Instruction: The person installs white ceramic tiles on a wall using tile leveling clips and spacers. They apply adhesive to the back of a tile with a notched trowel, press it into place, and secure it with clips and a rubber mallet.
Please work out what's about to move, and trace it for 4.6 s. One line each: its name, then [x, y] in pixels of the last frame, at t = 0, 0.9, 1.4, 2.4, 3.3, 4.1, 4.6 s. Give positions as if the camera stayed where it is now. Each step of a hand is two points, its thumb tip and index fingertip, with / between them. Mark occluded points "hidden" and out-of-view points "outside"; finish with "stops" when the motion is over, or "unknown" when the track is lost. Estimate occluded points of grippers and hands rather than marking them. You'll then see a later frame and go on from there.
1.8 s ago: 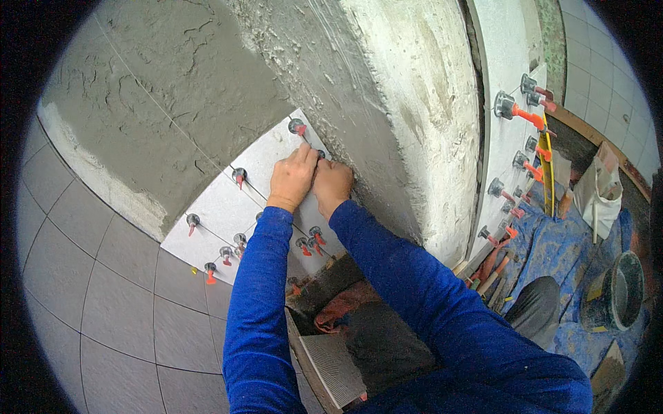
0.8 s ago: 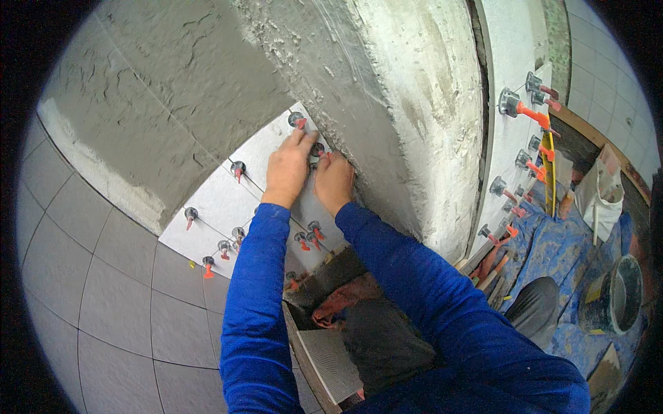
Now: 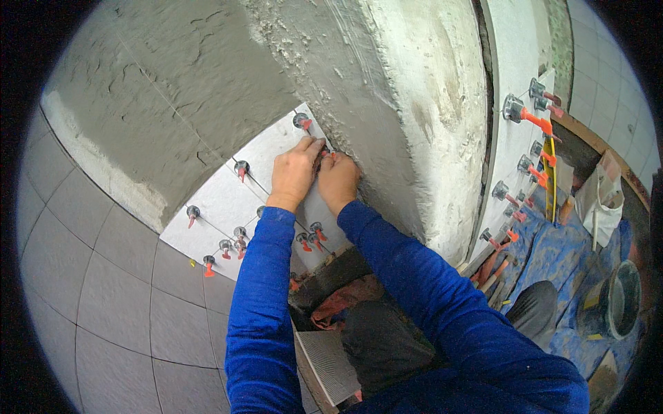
left hand: [319, 158]/[321, 148] [319, 160]/[323, 150] [315, 159]/[314, 153] [318, 160]/[315, 150] [319, 160]/[321, 149] [321, 160]/[322, 152] [321, 215]/[319, 211]
right hand: [326, 154]/[326, 162] [326, 153]/[325, 163] [325, 155]/[325, 160] [327, 155]/[325, 162] [325, 154]/[326, 162] [325, 158]/[326, 165] [350, 268]/[352, 264]

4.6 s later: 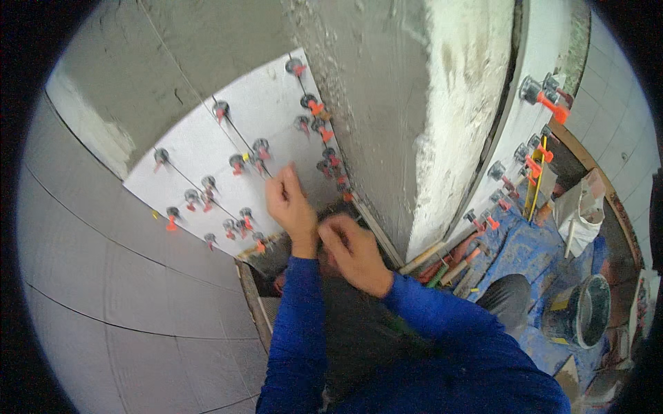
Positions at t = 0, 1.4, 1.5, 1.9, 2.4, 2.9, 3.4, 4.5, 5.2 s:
left hand: [299, 170]/[297, 166] [356, 229]/[353, 227] [356, 217]/[353, 215] [337, 156]/[330, 135] [317, 140]/[319, 139] [331, 149]/[316, 119] [293, 150]/[306, 113] [287, 154]/[298, 120] [319, 191]/[315, 183]
right hand: [325, 230]/[326, 227] [420, 278]/[422, 274] [422, 276]/[424, 271] [419, 278]/[421, 272] [416, 277]/[418, 274] [396, 284]/[397, 279] [402, 290]/[402, 282] [407, 285]/[408, 278] [526, 231]/[524, 231]

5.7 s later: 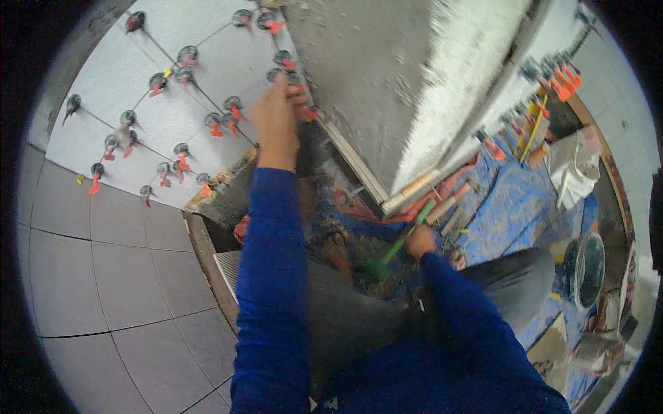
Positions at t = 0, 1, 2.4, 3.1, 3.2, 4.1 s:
green rubber mallet: [383, 261] [405, 264] [391, 168] [374, 152] [367, 158] [445, 251]
left hand: [281, 74]/[296, 88] [247, 73]/[264, 88] [246, 45]/[251, 72] [235, 42]/[248, 66] [235, 41]/[249, 66] [236, 54]/[252, 64]
right hand: [412, 232]/[415, 227] [402, 293]/[399, 263] [366, 250]/[378, 134] [352, 251]/[361, 132] [342, 245]/[353, 133] [448, 244]/[438, 249]

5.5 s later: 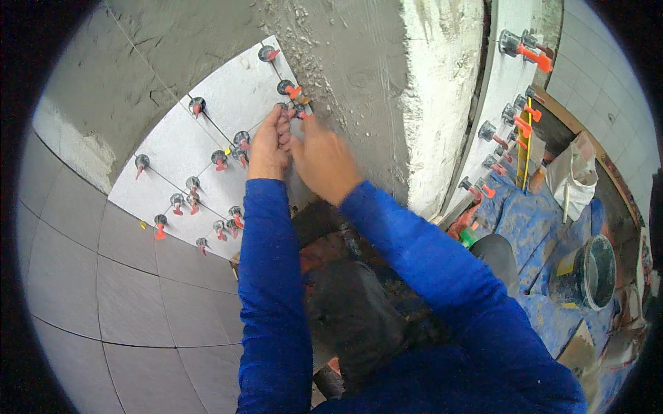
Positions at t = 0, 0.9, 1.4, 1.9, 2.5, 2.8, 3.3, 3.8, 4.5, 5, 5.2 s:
left hand: [277, 106]/[290, 111] [274, 107]/[279, 113] [289, 119]/[305, 123] [295, 113]/[309, 114] [297, 112]/[306, 114] [297, 115]/[309, 117] [322, 177]/[325, 181] [310, 184]/[307, 187] [244, 123]/[273, 95] [254, 90]/[260, 79] [242, 42]/[237, 40]
right hand: [296, 141]/[306, 137] [278, 126]/[283, 126] [306, 118]/[304, 134] [305, 114]/[307, 127] [302, 115]/[305, 127] [301, 123]/[309, 127] [416, 309]/[414, 301] [418, 303]/[413, 288] [421, 298]/[415, 283] [415, 293]/[413, 283] [416, 291]/[414, 283]

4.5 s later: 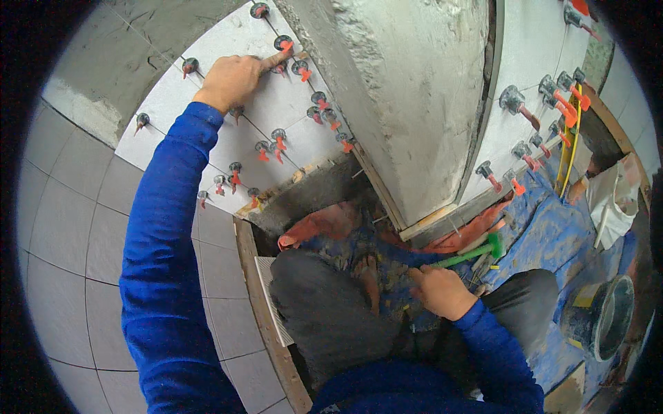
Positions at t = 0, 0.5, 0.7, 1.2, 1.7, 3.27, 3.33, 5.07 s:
left hand: [247, 79]/[279, 52] [251, 47]/[259, 36] [239, 2]/[236, 0] outside/[250, 1] [278, 99]/[276, 108] [419, 198]/[382, 158] [419, 198]/[383, 159] [393, 188]/[380, 157]

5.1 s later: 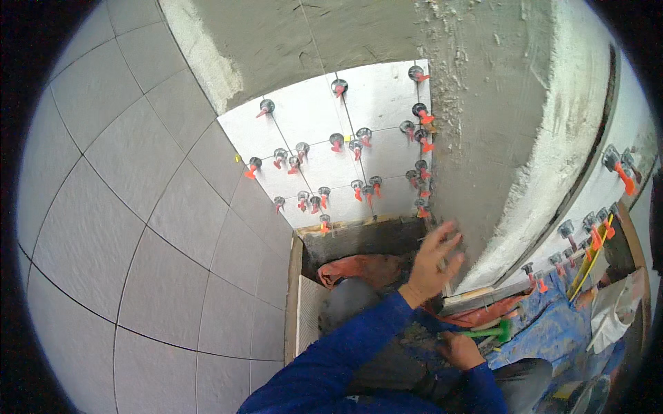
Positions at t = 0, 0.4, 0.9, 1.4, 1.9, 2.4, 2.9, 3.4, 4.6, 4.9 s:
left hand: [461, 259]/[461, 233] [309, 65]/[294, 58] [317, 68]/[321, 71] [339, 96]/[341, 99] [363, 101]/[359, 93] [353, 106]/[340, 97] [449, 234]/[438, 195] [479, 265]/[477, 219] [455, 232]/[451, 237] [454, 233]/[452, 239]

